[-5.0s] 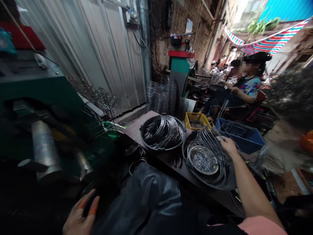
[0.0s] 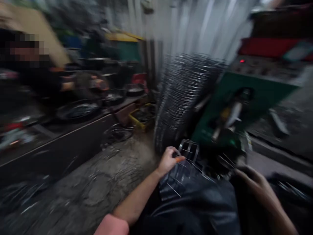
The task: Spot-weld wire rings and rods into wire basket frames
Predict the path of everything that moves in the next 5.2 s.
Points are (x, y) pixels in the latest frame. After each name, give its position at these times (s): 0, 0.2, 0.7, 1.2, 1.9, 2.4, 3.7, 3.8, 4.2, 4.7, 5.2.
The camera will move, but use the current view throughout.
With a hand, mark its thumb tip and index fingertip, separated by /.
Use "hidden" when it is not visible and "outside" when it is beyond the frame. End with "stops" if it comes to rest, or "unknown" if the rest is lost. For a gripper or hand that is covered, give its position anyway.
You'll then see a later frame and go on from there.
wire basket frame: (182, 167) (189, 163) (203, 157) (206, 153) (205, 152) (204, 152) (206, 148) (206, 148) (206, 147) (199, 153) (194, 194)
U-shaped wire hoop: (226, 163) (231, 162) (224, 158) (220, 155) (220, 152) (221, 154) (222, 147) (222, 147) (222, 147) (223, 160) (233, 162)
left hand: (185, 158)/(179, 154) (190, 153)/(185, 152) (209, 148)/(203, 149) (211, 146)/(206, 146) (211, 143)/(206, 143) (212, 142)/(207, 143) (212, 140)/(206, 140) (212, 139)/(206, 139) (212, 138)/(207, 138) (205, 146)/(200, 146) (187, 163)/(194, 168)
right hand: (232, 166)/(230, 165) (243, 168)/(241, 169) (234, 159)/(231, 158) (231, 154)/(228, 154) (230, 150)/(228, 151) (233, 152)/(230, 151) (227, 151)/(225, 150) (227, 150)/(225, 150) (227, 148)/(224, 148) (240, 166)/(240, 159) (221, 210)/(219, 198)

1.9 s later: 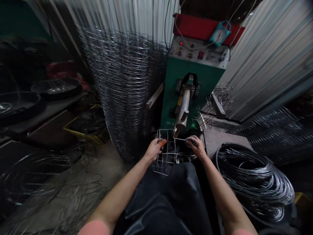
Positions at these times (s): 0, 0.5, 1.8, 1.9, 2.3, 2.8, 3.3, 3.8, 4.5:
wire basket frame: (164, 152) (164, 152) (165, 146) (165, 146) (166, 145) (158, 158) (162, 204) (170, 175) (167, 172)
U-shaped wire hoop: (179, 146) (180, 147) (180, 140) (180, 140) (180, 139) (181, 155) (191, 151) (199, 160) (191, 173)
left hand: (168, 141)/(164, 142) (169, 139)/(165, 141) (168, 137)/(163, 137) (168, 136)/(163, 137) (168, 134)/(164, 135) (161, 148)/(158, 148) (147, 175)/(156, 176) (142, 166)/(148, 165) (168, 173)/(162, 158)
right hand: (187, 141)/(185, 141) (190, 141)/(187, 140) (185, 142)/(183, 142) (185, 141)/(183, 141) (184, 139)/(182, 139) (196, 155)/(196, 147) (189, 201)/(186, 190) (185, 201)/(180, 196) (191, 180)/(189, 180)

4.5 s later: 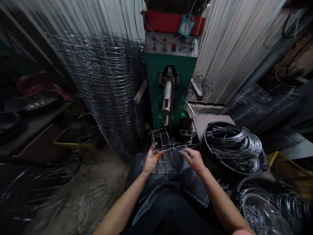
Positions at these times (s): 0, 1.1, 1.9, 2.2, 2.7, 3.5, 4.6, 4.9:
wire basket frame: (162, 151) (160, 137) (161, 136) (162, 136) (158, 133) (159, 132) (159, 176) (166, 184)
U-shaped wire hoop: (182, 147) (171, 129) (174, 128) (174, 126) (170, 125) (171, 123) (163, 114) (165, 125)
left hand: (163, 151)/(157, 143) (159, 129)/(154, 128) (160, 126)/(155, 127) (160, 127)/(155, 127) (158, 124)/(153, 125) (158, 123)/(154, 124) (150, 116)/(153, 112) (156, 127)/(158, 123)
right hand: (182, 151)/(181, 154) (170, 123)/(172, 126) (175, 124)/(176, 123) (175, 126)/(179, 128) (170, 124)/(174, 126) (169, 124)/(173, 126) (178, 118)/(175, 113) (177, 127)/(175, 127)

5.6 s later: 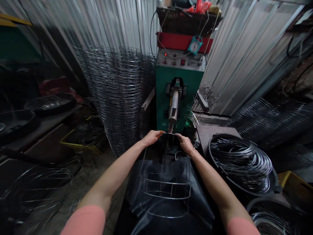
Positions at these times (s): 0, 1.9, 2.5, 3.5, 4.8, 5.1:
wire basket frame: (167, 193) (161, 188) (157, 188) hidden (155, 161) (154, 159)
U-shaped wire hoop: (169, 134) (165, 134) (163, 135) hidden (171, 141) (170, 140)
short metal rod: hidden hidden hidden (251, 216) (173, 142) (172, 140)
left hand: (162, 136)/(165, 133) (163, 134)/(164, 134) (126, 194)/(132, 208) unknown
right hand: (178, 139)/(174, 135) (176, 136)/(177, 140) (243, 212)/(245, 216) (251, 217)/(247, 217) (174, 142)/(174, 147) (173, 141)/(173, 146)

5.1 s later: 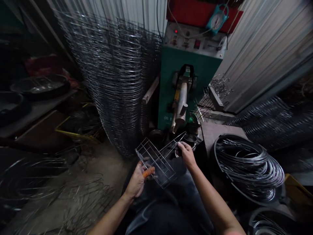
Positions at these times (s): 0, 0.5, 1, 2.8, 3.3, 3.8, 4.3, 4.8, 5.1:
wire basket frame: (156, 163) (157, 158) (155, 157) (160, 175) (159, 175) (158, 175) (156, 172) (150, 172) (152, 167)
U-shaped wire hoop: (174, 142) (174, 137) (173, 137) (197, 165) (190, 160) (184, 156) (185, 155) (173, 149) (173, 145)
short metal rod: (177, 142) (176, 135) (176, 134) (204, 166) (197, 159) (190, 153) (191, 152) (178, 145) (179, 140)
short metal rod: hidden hidden hidden hidden hidden hidden (244, 210) (180, 153) (178, 146)
left hand: (154, 168)/(148, 159) (157, 160)/(150, 153) (158, 157)/(150, 151) (160, 185)/(156, 172) unknown
right hand: (178, 143)/(178, 147) (178, 137)/(178, 141) (177, 148)/(175, 149) outside outside outside (245, 210)/(243, 213) (180, 152)/(180, 156) (179, 146)/(178, 151)

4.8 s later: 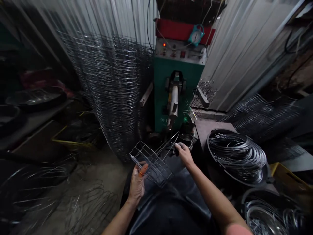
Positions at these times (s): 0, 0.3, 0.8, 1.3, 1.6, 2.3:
wire basket frame: (151, 163) (152, 160) (155, 154) (156, 152) (155, 150) (156, 153)
U-shaped wire hoop: (169, 142) (169, 138) (171, 134) (170, 131) (169, 131) (168, 132)
short metal rod: (174, 138) (174, 135) (175, 130) (173, 126) (172, 127) (171, 128)
short metal rod: (175, 144) (173, 139) (173, 134) (172, 130) stops
left hand: (145, 166)/(144, 164) (144, 162)/(144, 160) (148, 153)/(148, 153) (150, 146)/(149, 148) (151, 149)/(149, 150) (145, 145)/(139, 143)
right hand: (175, 143)/(176, 148) (174, 139)/(174, 144) (174, 133)/(174, 138) (173, 129)/(173, 133) (174, 151)/(171, 153) (170, 153)/(170, 159)

